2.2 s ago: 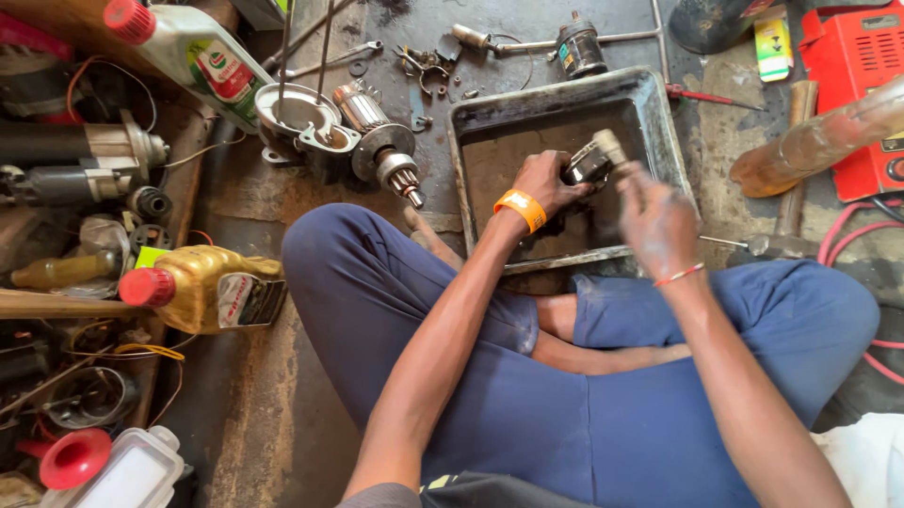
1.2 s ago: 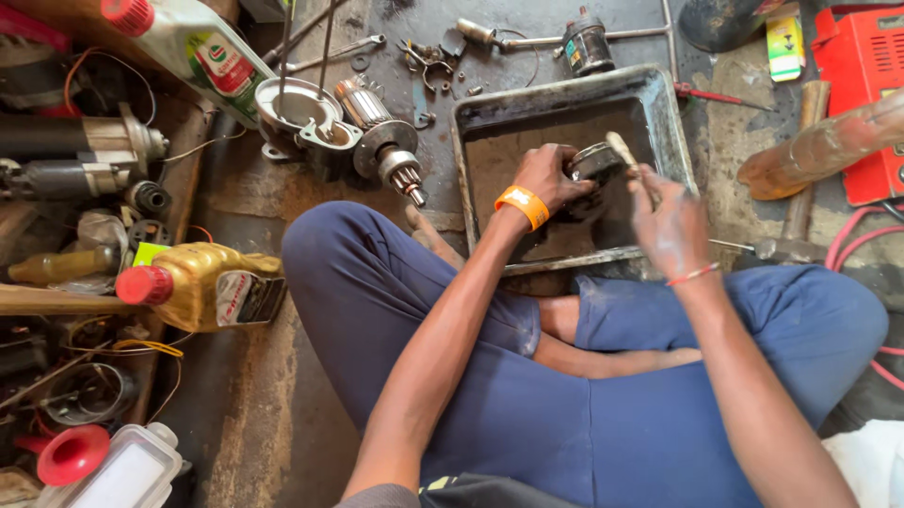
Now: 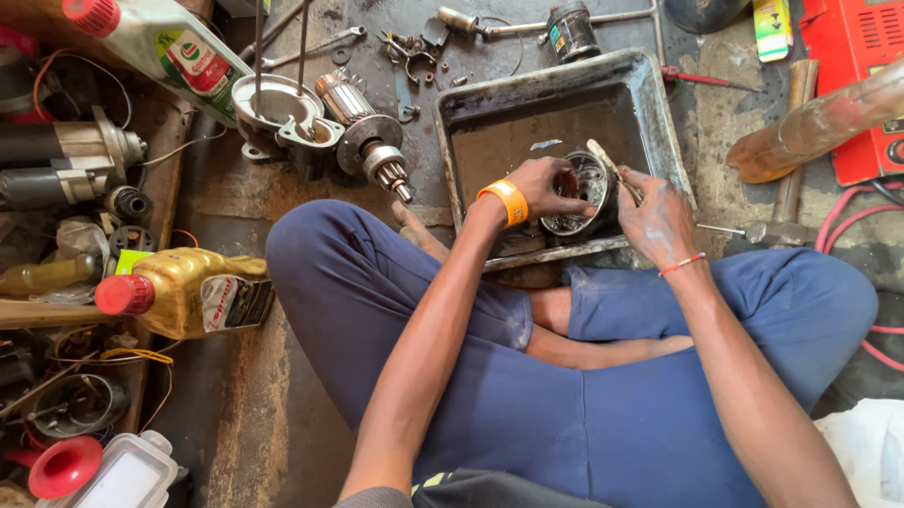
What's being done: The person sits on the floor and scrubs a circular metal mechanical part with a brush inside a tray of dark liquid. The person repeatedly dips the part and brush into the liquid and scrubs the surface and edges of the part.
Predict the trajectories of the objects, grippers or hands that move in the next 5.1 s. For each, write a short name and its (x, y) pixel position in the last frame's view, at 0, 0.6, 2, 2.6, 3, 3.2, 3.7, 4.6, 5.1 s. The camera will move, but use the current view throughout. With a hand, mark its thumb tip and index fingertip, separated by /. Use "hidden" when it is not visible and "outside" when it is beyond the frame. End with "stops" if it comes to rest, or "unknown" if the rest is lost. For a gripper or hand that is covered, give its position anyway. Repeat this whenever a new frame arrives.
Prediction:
round metal housing cap: (579, 195) (582, 149) (581, 147) (583, 145) (566, 148) (563, 158) (569, 166) (579, 164) (580, 174)
white toothbrush: (612, 168) (603, 176) (600, 162) (617, 148) (612, 186) (633, 178) (593, 159) (639, 150) (633, 157)
left hand: (583, 212)/(564, 189) (577, 140)/(560, 134) (581, 162)/(567, 142) (573, 173)/(556, 142) (555, 141)/(536, 135) (548, 137)/(528, 155) (552, 134)/(540, 152) (569, 193)/(565, 171) (551, 156)/(542, 122)
right hand: (622, 186)/(624, 167) (624, 192)/(623, 185) (616, 183)/(610, 167) (627, 182)/(621, 160) (631, 204)/(627, 190) (644, 198)/(640, 181) (608, 187)/(595, 159) (649, 171)/(644, 148) (641, 176)/(640, 155)

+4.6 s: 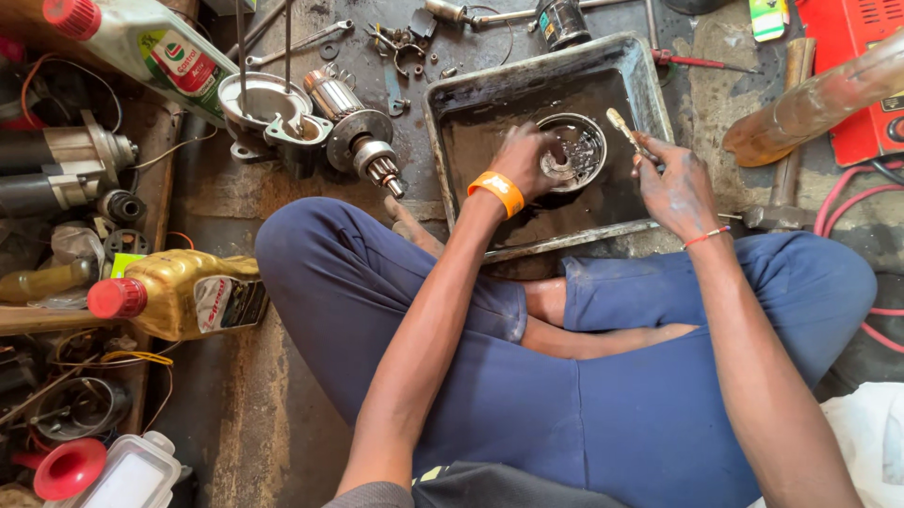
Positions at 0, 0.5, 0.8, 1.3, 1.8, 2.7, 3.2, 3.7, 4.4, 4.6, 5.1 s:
round metal housing cap: (571, 152) (571, 162) (579, 164) (594, 134) (588, 98) (549, 141) (549, 142) (537, 143) (534, 171) (545, 160) (555, 143)
white toothbrush: (630, 135) (624, 143) (622, 143) (635, 148) (624, 141) (587, 155) (570, 171) (536, 208) (578, 177) (576, 182) (572, 190)
left hand: (561, 182)/(556, 160) (541, 145)/(531, 110) (553, 149)/(551, 116) (563, 151)/(561, 110) (561, 130)/(551, 106) (524, 138)/(518, 99) (527, 125)/(536, 92) (513, 123)/(522, 88) (524, 134)/(547, 121) (534, 156)/(547, 105) (531, 141)/(537, 113)
right hand: (640, 157)/(635, 133) (632, 162)/(632, 141) (632, 163)/(630, 145) (639, 158)/(636, 140) (632, 162)/(632, 141) (607, 180)/(603, 174) (589, 199)/(581, 186) (543, 227)/(536, 202) (597, 214)/(582, 184) (599, 203)/(593, 178) (573, 197)/(573, 181)

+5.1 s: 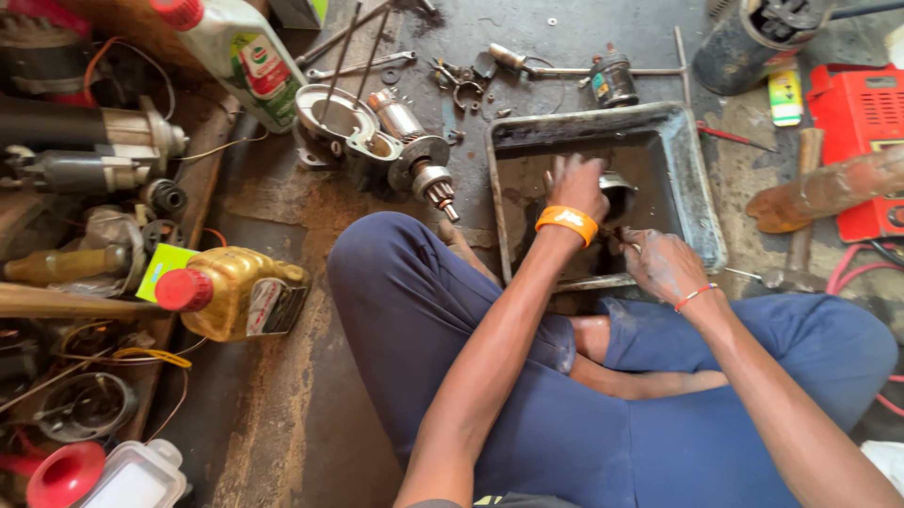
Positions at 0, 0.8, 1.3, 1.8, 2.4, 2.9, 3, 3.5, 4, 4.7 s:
round metal housing cap: (612, 198) (615, 206) (609, 206) (611, 185) (614, 191) (616, 195) (614, 193) (608, 218) (613, 230) (597, 181)
white toothbrush: (626, 243) (640, 208) (638, 209) (634, 221) (627, 224) (604, 223) (614, 204) (624, 228) (638, 203) (658, 271)
left hand: (589, 193)/(599, 168) (596, 185)/(606, 157) (601, 180)/(606, 156) (590, 167)/(592, 139) (598, 142)/(584, 155) (587, 139)/(584, 166) (589, 140)/(582, 168) (593, 157)/(579, 185) (607, 167)/(589, 191) (570, 143)/(564, 163)
right hand: (628, 249)/(625, 235) (650, 247)/(642, 229) (650, 254)/(643, 236) (640, 249)/(636, 232) (643, 246)/(625, 220) (631, 235)/(613, 207) (627, 237)/(609, 211) (636, 245)/(614, 222) (671, 222)/(654, 202) (675, 299)/(680, 260)

